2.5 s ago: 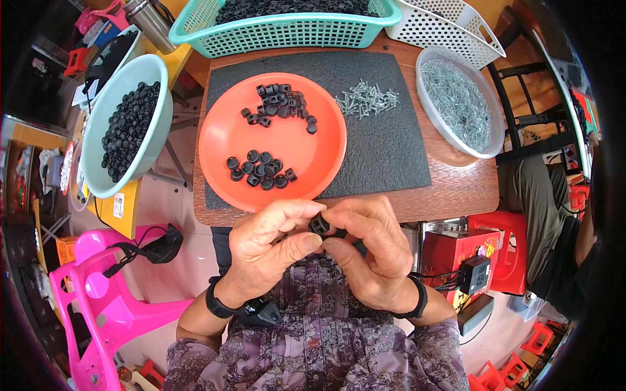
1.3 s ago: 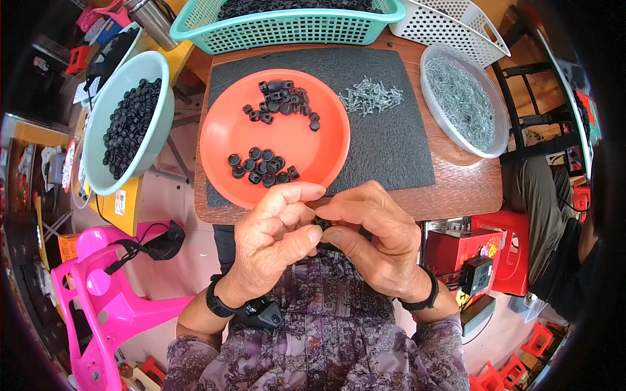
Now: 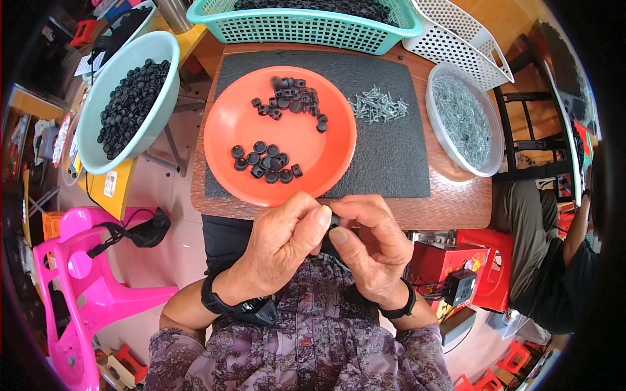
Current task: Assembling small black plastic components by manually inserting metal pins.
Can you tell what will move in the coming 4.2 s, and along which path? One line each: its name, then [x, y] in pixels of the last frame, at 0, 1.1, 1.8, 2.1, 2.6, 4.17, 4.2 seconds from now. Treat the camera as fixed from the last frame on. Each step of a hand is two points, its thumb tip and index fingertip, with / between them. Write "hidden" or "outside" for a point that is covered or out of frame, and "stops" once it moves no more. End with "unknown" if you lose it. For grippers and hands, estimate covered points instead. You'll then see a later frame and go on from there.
black plastic cup-shaped housing: [334, 221] [339, 224] [361, 228] [370, 230] [338, 232] [333, 237] [333, 237]
left hand: [328, 213]/[323, 230] [331, 228]/[322, 225] [334, 220]/[319, 229] [328, 221]/[322, 234] [326, 232]/[330, 239] [327, 238]/[320, 254] [327, 237]/[319, 254]
right hand: [333, 232]/[339, 210] [348, 231]/[342, 212] [337, 229]/[341, 211] [338, 233]/[343, 215] [341, 240]/[349, 220] [332, 248]/[342, 218] [332, 247]/[343, 218]

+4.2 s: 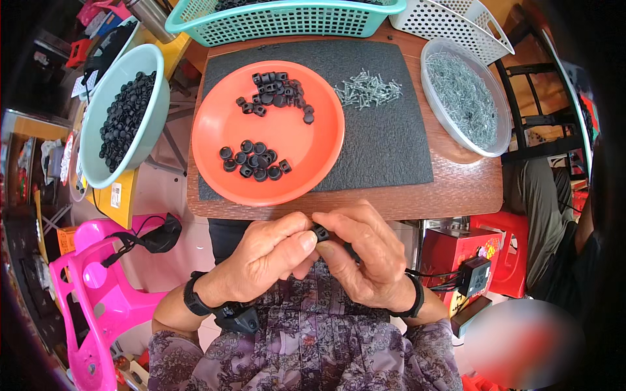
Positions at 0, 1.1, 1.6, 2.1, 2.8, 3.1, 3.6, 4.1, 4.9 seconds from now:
black plastic cup-shaped housing: [322, 234] [321, 224] hidden hidden hidden hidden [312, 221] stops
left hand: [312, 235]/[311, 252] [319, 229]/[318, 240] [317, 231]/[315, 246] [313, 239]/[313, 248] [304, 237]/[306, 244] [318, 243]/[314, 237] [303, 225]/[311, 238] [301, 225]/[314, 224] [311, 222]/[305, 238]
right hand: [323, 244]/[328, 214] [332, 232]/[325, 200] [320, 242]/[320, 210] [308, 249]/[312, 214] [303, 240]/[314, 211] [311, 227]/[322, 203] [309, 230]/[310, 203] [320, 224]/[311, 201] [312, 223]/[314, 203]

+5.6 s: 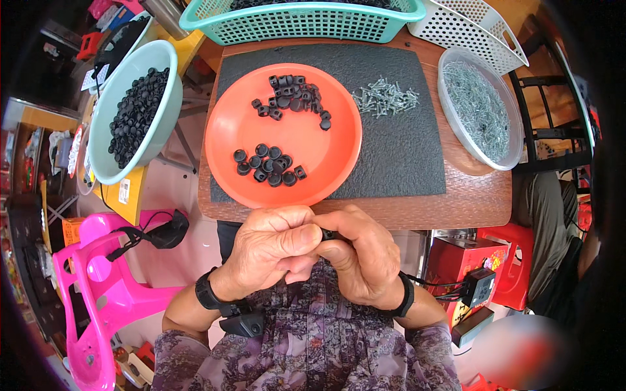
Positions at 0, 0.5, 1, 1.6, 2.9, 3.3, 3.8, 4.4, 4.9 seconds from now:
black plastic cup-shaped housing: [330, 235] [336, 234] hidden hidden [328, 227] [324, 222] [325, 223] [331, 213] [336, 204]
left hand: [313, 224]/[318, 244] [318, 223]/[325, 245] [314, 214]/[312, 240] [314, 209]/[304, 230] [311, 215]/[307, 237] [301, 201]/[302, 234] [302, 201]/[313, 231] [296, 197]/[310, 242] [281, 185]/[305, 218]
right hand: [311, 247]/[323, 216] [303, 250]/[321, 222] [340, 213]/[323, 205] [320, 223]/[318, 199] [311, 238]/[318, 208] [314, 234]/[322, 206] [294, 241]/[321, 207] [300, 218]/[334, 216] [359, 189]/[326, 213]

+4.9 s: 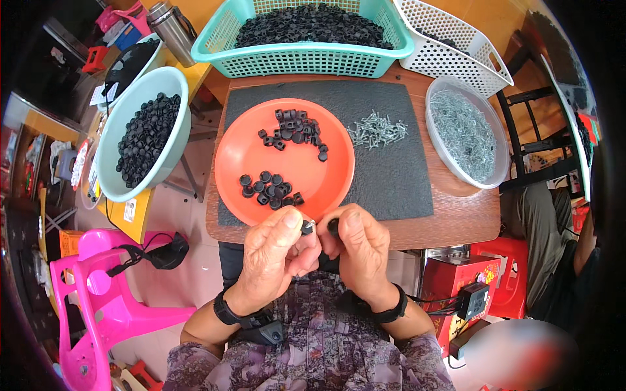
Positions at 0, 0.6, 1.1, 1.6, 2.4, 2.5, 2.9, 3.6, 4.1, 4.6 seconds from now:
black plastic cup-shaped housing: [334, 226] [337, 228] hidden hidden [343, 237] [343, 239] [339, 236] [336, 243] stops
small black plastic plunger insert: [307, 228] [306, 228] [310, 235] [318, 245] [309, 242] stops
small coiled metal spring pin: hidden [314, 230] [320, 237] [327, 248] [319, 243] stops
left hand: [287, 210]/[306, 238] [292, 231]/[308, 220] [309, 247]/[307, 224] [319, 257]/[313, 236] [308, 252]/[307, 233] [309, 254]/[307, 234] [312, 256]/[309, 236] [315, 257]/[312, 238] [319, 261]/[313, 236] [311, 254]/[310, 236]
right hand: [352, 213]/[325, 234] [354, 225]/[331, 215] [342, 245]/[337, 226] [330, 254]/[335, 240] [359, 235]/[343, 221] [360, 233]/[343, 221] [358, 233]/[337, 219] [352, 242]/[337, 228] stops

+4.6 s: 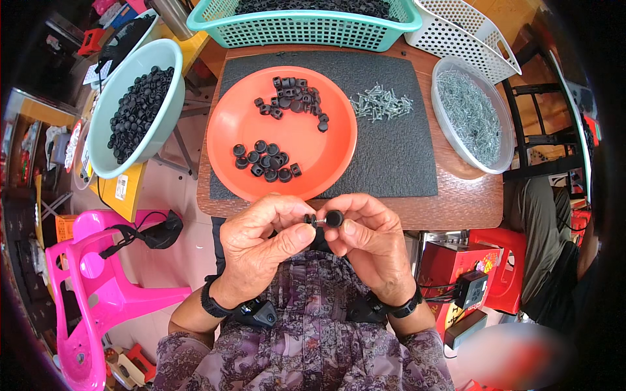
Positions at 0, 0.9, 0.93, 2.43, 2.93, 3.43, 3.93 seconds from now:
right hand: [351, 221]/[336, 203] [354, 213]/[332, 206] [354, 213]/[332, 206] [336, 223]/[332, 215] [331, 228]/[332, 216] [329, 230]/[332, 213] [332, 227]/[340, 206]

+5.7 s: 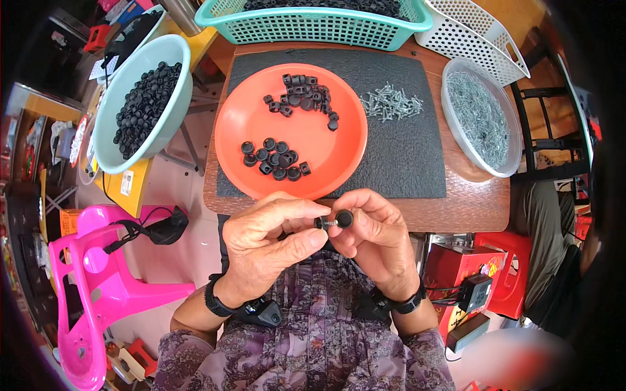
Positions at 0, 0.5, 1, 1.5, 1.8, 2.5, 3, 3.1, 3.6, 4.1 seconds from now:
left hand: [319, 235]/[320, 208] [328, 233]/[320, 218] [326, 231]/[320, 217] [325, 228]/[319, 216] [322, 225]/[316, 216] [320, 228]/[316, 216] [323, 230]/[319, 219] stops
right hand: [364, 212]/[341, 202] [357, 209]/[335, 204] [354, 209]/[334, 206] [351, 208]/[333, 205] [348, 209]/[330, 205] [348, 209]/[330, 203] [350, 210]/[332, 206] [351, 211]/[333, 208] [351, 217]/[333, 210] [354, 217]/[336, 207]

